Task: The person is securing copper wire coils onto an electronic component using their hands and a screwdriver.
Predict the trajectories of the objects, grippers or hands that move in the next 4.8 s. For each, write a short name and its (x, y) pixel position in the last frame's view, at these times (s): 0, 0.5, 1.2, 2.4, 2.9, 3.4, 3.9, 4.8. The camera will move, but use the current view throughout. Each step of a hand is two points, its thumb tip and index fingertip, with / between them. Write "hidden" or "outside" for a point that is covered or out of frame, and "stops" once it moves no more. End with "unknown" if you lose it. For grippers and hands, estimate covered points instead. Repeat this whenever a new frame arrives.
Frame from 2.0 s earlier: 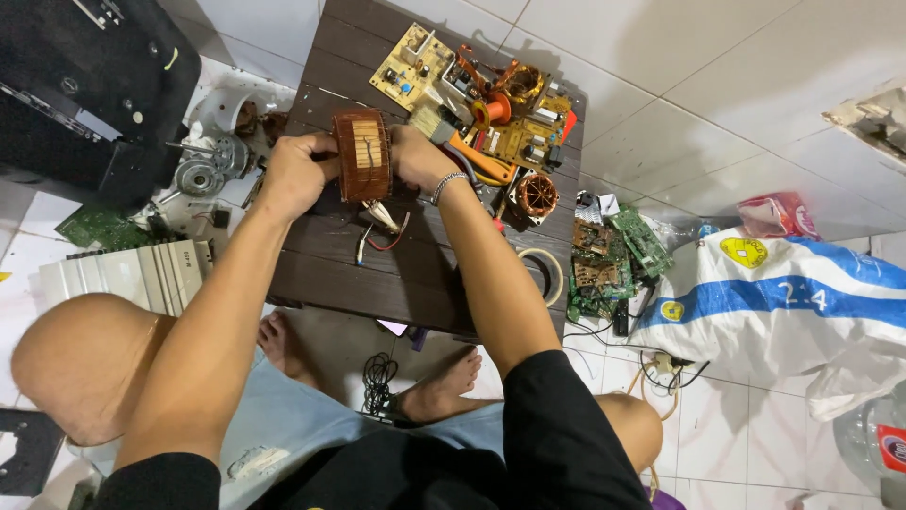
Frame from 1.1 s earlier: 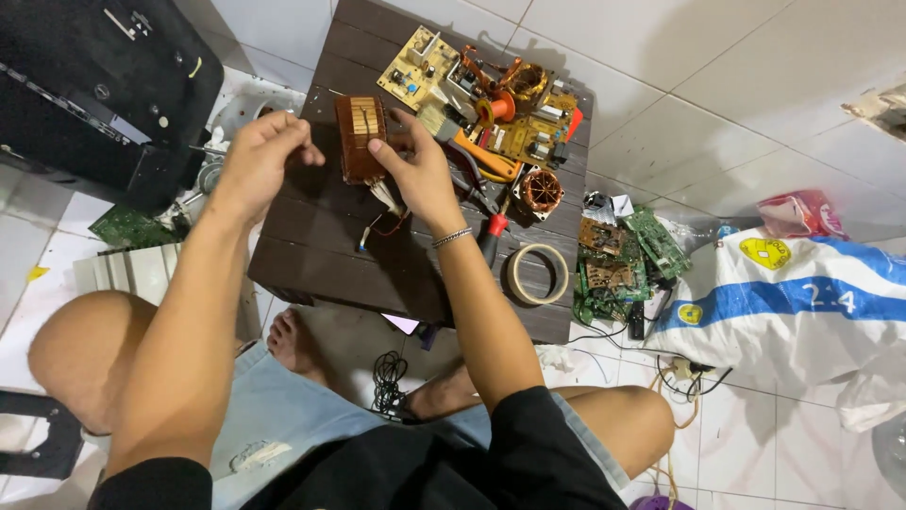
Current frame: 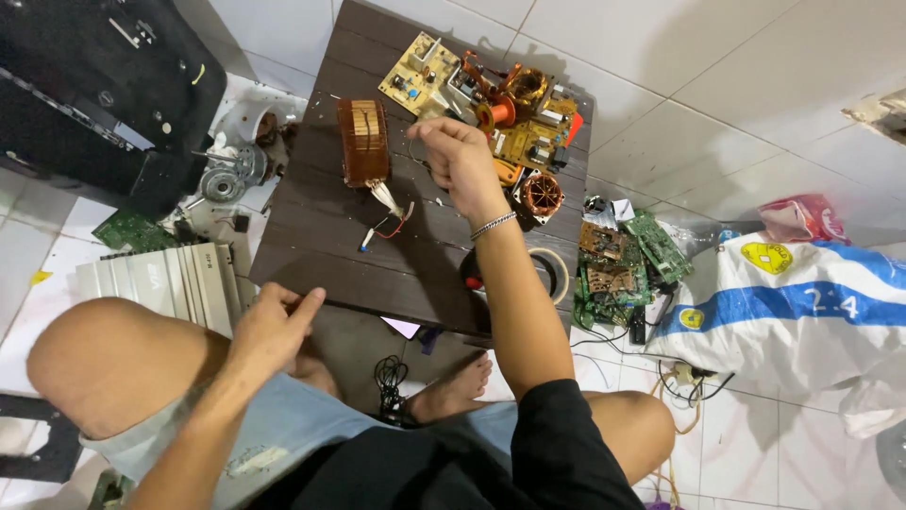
left hand: (319, 295)/(295, 304) (379, 153)/(346, 118) (368, 155)/(339, 133) (340, 160)/(348, 147) (324, 141)/(334, 143) (347, 184)/(363, 144) (411, 373)/(436, 383) (347, 146)/(349, 140)
right hand: (424, 128)/(413, 131) (374, 137)/(359, 133) (403, 148)/(399, 146) (387, 153)/(384, 155) (395, 112)/(397, 111) (354, 147)/(336, 158) (406, 128)/(398, 125) (406, 133)/(399, 134)

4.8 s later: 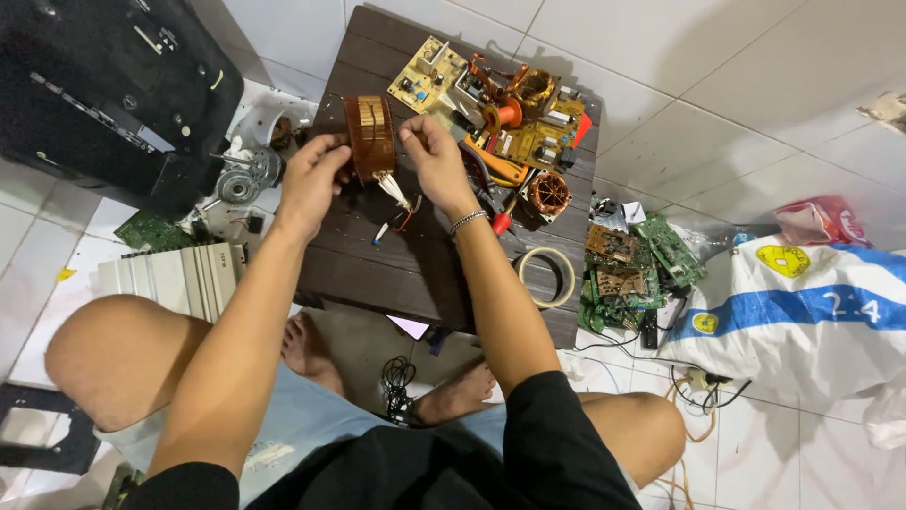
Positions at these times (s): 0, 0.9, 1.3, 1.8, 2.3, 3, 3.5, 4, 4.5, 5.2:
left hand: (347, 148)/(349, 142) (347, 139)/(354, 143) (345, 141)/(346, 161) (318, 136)/(324, 147) (354, 195)/(351, 170) (345, 209)/(327, 170) (366, 170)/(339, 125) (362, 168)/(336, 126) (364, 170)/(333, 129) (350, 152)/(355, 140)
right hand: (405, 134)/(398, 136) (387, 146)/(386, 151) (389, 147)/(392, 159) (377, 152)/(384, 122) (354, 126)/(326, 150) (364, 154)/(352, 150) (374, 156)/(360, 155) (390, 178)/(377, 177) (404, 142)/(395, 149) (390, 148)/(384, 145)

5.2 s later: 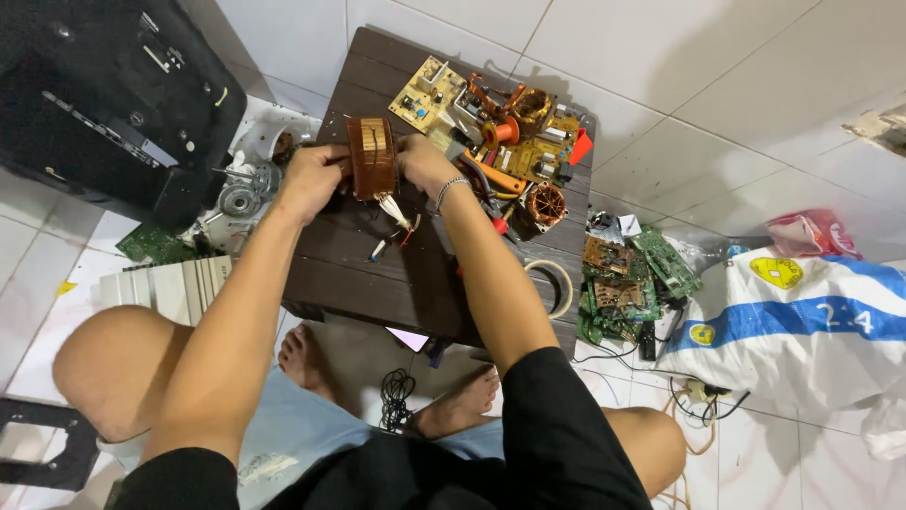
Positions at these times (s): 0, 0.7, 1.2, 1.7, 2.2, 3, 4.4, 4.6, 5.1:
left hand: (350, 167)/(356, 155) (349, 164)/(353, 149) (328, 166)/(335, 161) (321, 153)/(324, 168) (306, 164)/(324, 154) (361, 194)/(325, 156) (339, 166)/(351, 156) (348, 162)/(348, 150) (349, 163)/(354, 151)
right hand: (389, 162)/(384, 159) (385, 157)/(385, 160) (384, 159)/(382, 154) (363, 172)/(350, 158) (346, 173)/(338, 172) (390, 160)/(369, 156) (392, 164)/(390, 162) (385, 162)/(377, 159) (388, 156)/(388, 158)

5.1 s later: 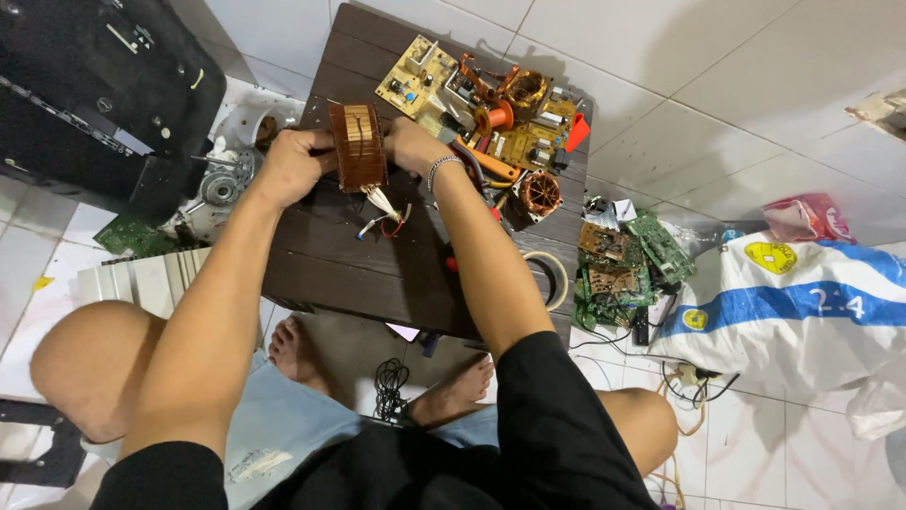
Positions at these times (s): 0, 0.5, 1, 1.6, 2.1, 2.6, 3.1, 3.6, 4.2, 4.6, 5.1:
left hand: (343, 154)/(348, 141) (331, 160)/(345, 147) (301, 171)/(290, 173) (364, 263)/(363, 276) (363, 197)/(332, 174) (324, 177)/(334, 166) (334, 167)/(347, 159) (315, 164)/(318, 162) (316, 182)/(315, 185) (360, 204)/(364, 198) (378, 222)/(378, 232)
right hand: (385, 145)/(384, 147) (378, 149)/(387, 160) (408, 141)/(409, 134) (354, 193)/(343, 189) (400, 186)/(398, 182) (386, 147)/(386, 136) (370, 148)/(376, 150) (383, 148)/(374, 148) (365, 171)/(387, 152) (367, 168)/(385, 191) (364, 194)/(362, 199)

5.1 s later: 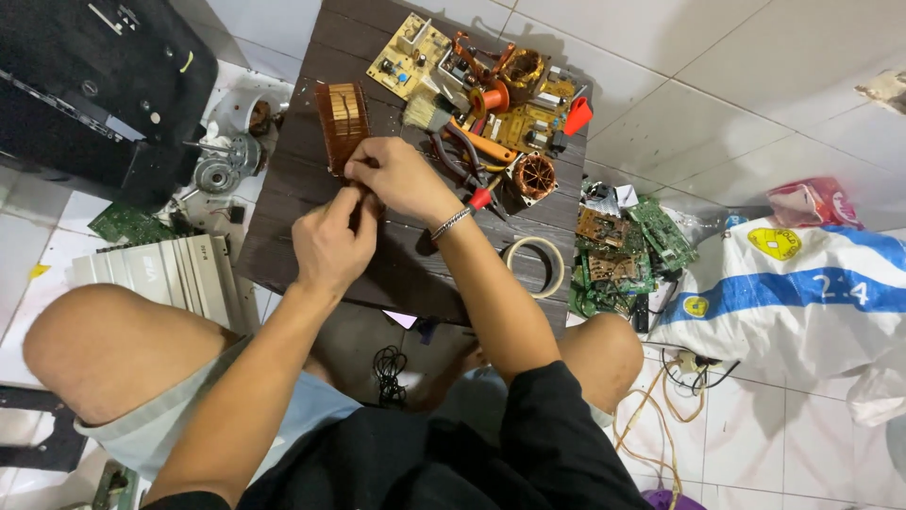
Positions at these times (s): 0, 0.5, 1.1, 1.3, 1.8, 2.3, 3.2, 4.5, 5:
large copper-wound stator with lead wires: (344, 126) (344, 123) (356, 104) stops
loose bent copper wire coil: (474, 58) (474, 58) (474, 58) (474, 58) (493, 47) outside outside outside outside
left hand: (365, 199)/(365, 210) (347, 162)/(325, 165) (336, 186)/(312, 143) (322, 192)/(312, 151) (298, 190)/(305, 155) (457, 30)/(450, 8) (414, 4)/(448, 14) outside outside
right hand: (350, 171)/(348, 177) (385, 149)/(386, 150) (530, 60)/(538, 26) (519, 43)/(523, 42) (499, 54)/(506, 33) outside outside (473, 20)/(458, 24) (419, 106)/(401, 118)

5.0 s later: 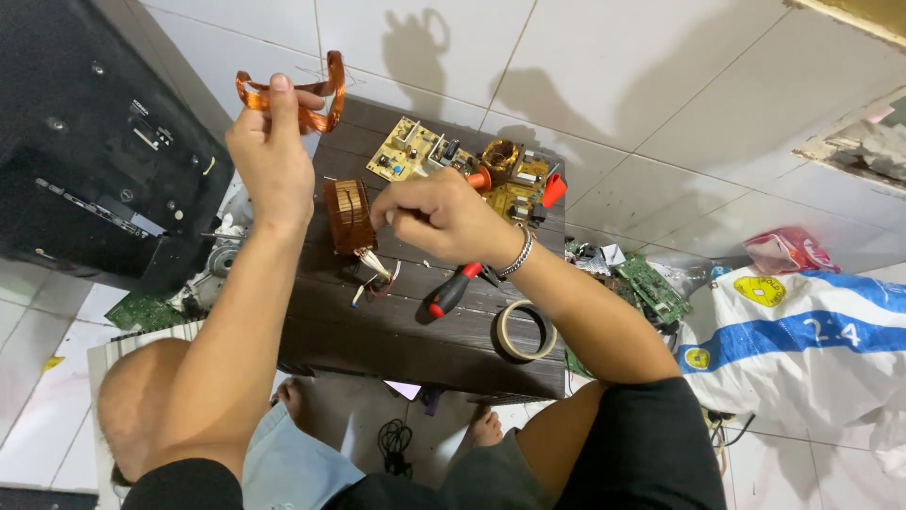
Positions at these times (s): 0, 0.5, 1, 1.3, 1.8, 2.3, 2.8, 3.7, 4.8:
loose bent copper wire coil: (293, 96) (348, 124) (350, 142) (359, 184) (356, 147) (354, 157) (335, 128) (338, 166) (377, 157)
left hand: (281, 83)/(318, 109) (335, 108)/(325, 124) (347, 124)/(342, 110) (377, 162)/(387, 154) (370, 167)/(376, 126) (385, 167)/(360, 160) (333, 144)/(302, 142) (348, 177)/(338, 165) (384, 169)/(373, 154)
right hand: (400, 219)/(386, 229) (445, 116)/(444, 127) (526, 73)/(519, 69) (593, 47)/(587, 47) (648, 32)/(645, 38) (748, 31)/(738, 32) (742, 82)/(736, 73) (749, 109)/(742, 107) (423, 157)/(420, 151)

